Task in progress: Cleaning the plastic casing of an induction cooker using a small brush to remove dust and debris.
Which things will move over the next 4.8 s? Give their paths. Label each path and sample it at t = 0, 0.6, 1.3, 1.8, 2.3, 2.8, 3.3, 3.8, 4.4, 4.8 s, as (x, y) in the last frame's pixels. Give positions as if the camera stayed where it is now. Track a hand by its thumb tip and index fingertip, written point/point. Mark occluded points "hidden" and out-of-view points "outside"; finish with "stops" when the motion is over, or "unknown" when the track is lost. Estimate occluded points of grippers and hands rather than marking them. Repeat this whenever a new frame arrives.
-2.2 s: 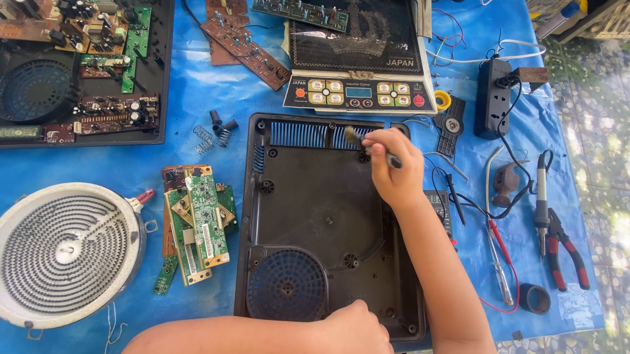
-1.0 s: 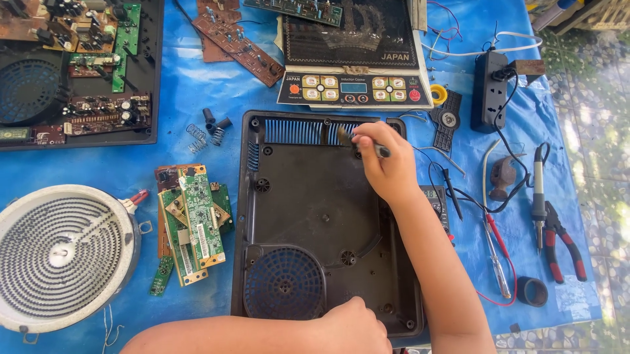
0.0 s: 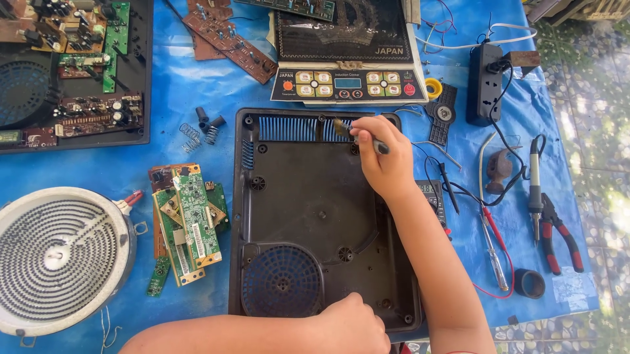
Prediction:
small paintbrush: (360, 137) (357, 139) (381, 135) (386, 160) (359, 176) (401, 201) (401, 316) (351, 330) (349, 305) (319, 322)
left hand: (375, 351)/(359, 349) (373, 351)/(358, 352) (373, 353)/(360, 352) (359, 351)/(365, 348) (348, 348)/outside (350, 343)/(362, 351) outside/(327, 348) (269, 301)/(262, 306) (267, 304)/(259, 315) (234, 327)/(258, 317)
right hand: (362, 132)/(352, 128) (358, 134)/(349, 133) (394, 116)/(380, 119) (381, 138)/(370, 140) (359, 190)/(346, 186) (400, 199)/(385, 191) (412, 335)/(387, 320) outside/(341, 348) (357, 343)/(337, 334) (329, 353)/(311, 344)

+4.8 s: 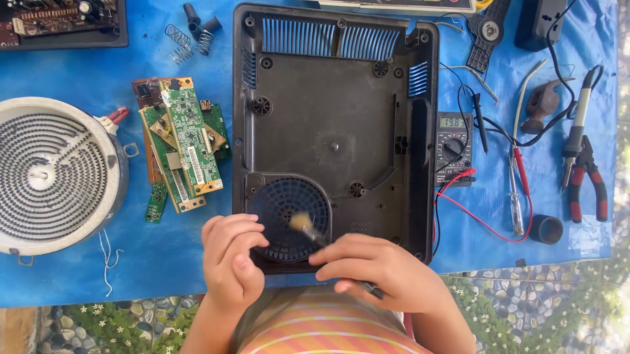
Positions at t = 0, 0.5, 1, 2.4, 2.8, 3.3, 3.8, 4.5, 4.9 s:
small paintbrush: (331, 252) (288, 255) (343, 275) (393, 243) (404, 258) (407, 279) (402, 270) (426, 253) (427, 232)
left hand: (238, 252)/(263, 244) (243, 244)/(201, 215) (250, 244)/(224, 210) (254, 251)/(283, 239) (264, 256)/(285, 238) (263, 250)/(282, 239) (265, 248)/(284, 238) (264, 245)/(285, 238) (264, 241)/(284, 236)
right hand: (341, 282)/(321, 272) (296, 293)/(284, 280) (364, 302)/(337, 292) (402, 268)/(375, 256) (413, 264)/(385, 254) (408, 279)/(380, 268) (394, 267)/(378, 260) (412, 253)/(393, 242) (427, 238)/(409, 228)

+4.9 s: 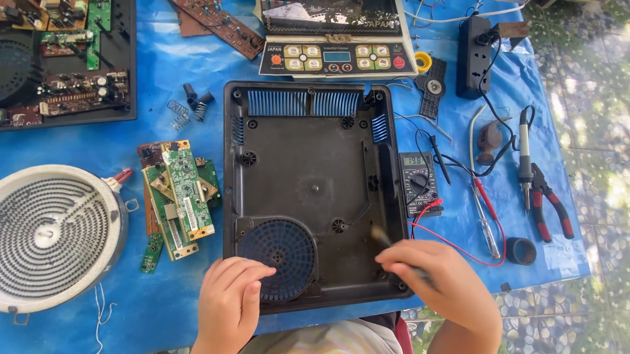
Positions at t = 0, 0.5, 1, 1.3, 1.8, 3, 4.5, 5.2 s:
small paintbrush: (399, 256) (395, 244) (399, 250) (400, 210) (400, 175) (400, 179) (383, 126) (344, 117)
right hand: (399, 261)/(384, 255) (391, 256)/(379, 254) (397, 259)/(385, 262) (394, 217)/(381, 219) (390, 161)/(387, 169) (396, 166)/(383, 181) (378, 124)/(367, 120) (334, 107)/(328, 124)

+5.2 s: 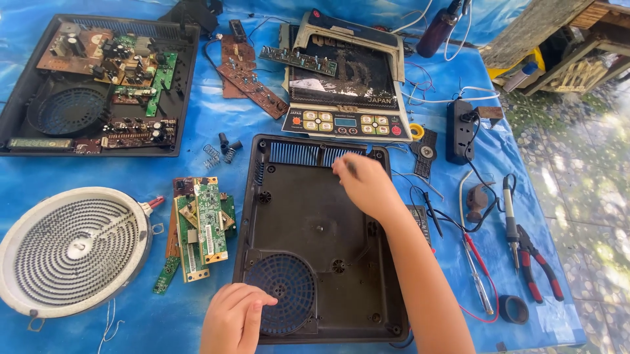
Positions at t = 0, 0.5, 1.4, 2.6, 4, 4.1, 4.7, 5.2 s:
small paintbrush: (346, 165) (332, 157) (314, 157) (288, 172) stops
right hand: (339, 156)/(333, 170) (326, 151)/(324, 173) (315, 161)/(300, 149) (298, 174)/(285, 169) (300, 173)/(284, 171) (300, 173)/(285, 175) (296, 177)/(284, 173) (295, 179)/(283, 169)

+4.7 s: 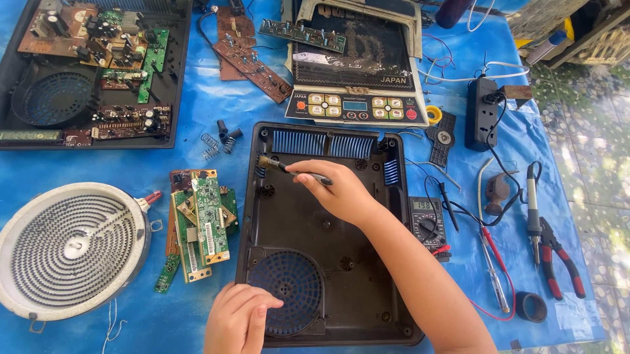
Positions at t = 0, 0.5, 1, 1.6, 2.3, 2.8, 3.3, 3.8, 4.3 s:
small paintbrush: (293, 171) (291, 168) (293, 157) (292, 177) (336, 156) (493, 278) (458, 308) outside outside
black plastic cooker casing: (328, 229) (327, 228) (327, 229) (326, 228) (326, 227) (327, 232) (339, 241) (381, 231) (410, 228)
left hand: (261, 299)/(280, 309) (261, 299)/(280, 309) (261, 299)/(280, 309) (261, 299)/(280, 309) (260, 300)/(279, 307) (239, 312)/(221, 279) (242, 313)/(234, 281) (293, 322)/(270, 282) (339, 310)/(325, 276)
right hand: (300, 176)/(288, 170) (300, 177)/(287, 165) (302, 175)/(289, 164) (302, 175)/(291, 182) (337, 154)/(330, 159) (464, 263)/(459, 275) (431, 300)/(422, 298) (474, 342)/(499, 309) outside/(510, 324)

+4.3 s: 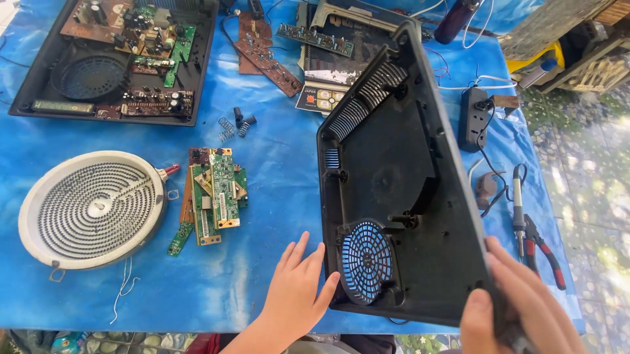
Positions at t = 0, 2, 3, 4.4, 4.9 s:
small paintbrush: (520, 340) (295, 279) (433, 187) (391, 200) (384, 229)
black plastic cooker casing: (404, 187) (337, 203) (337, 203) (327, 199) (326, 199)
left hand: (336, 274)/(325, 247) (336, 351)/(346, 341) (316, 180)/(317, 200) (323, 161)/(317, 175) (326, 166)/(316, 174)
right hand: (469, 292)/(482, 258) (254, 288)/(253, 292) (481, 183)/(423, 179) (414, 183)/(387, 203) (393, 207)/(380, 244)

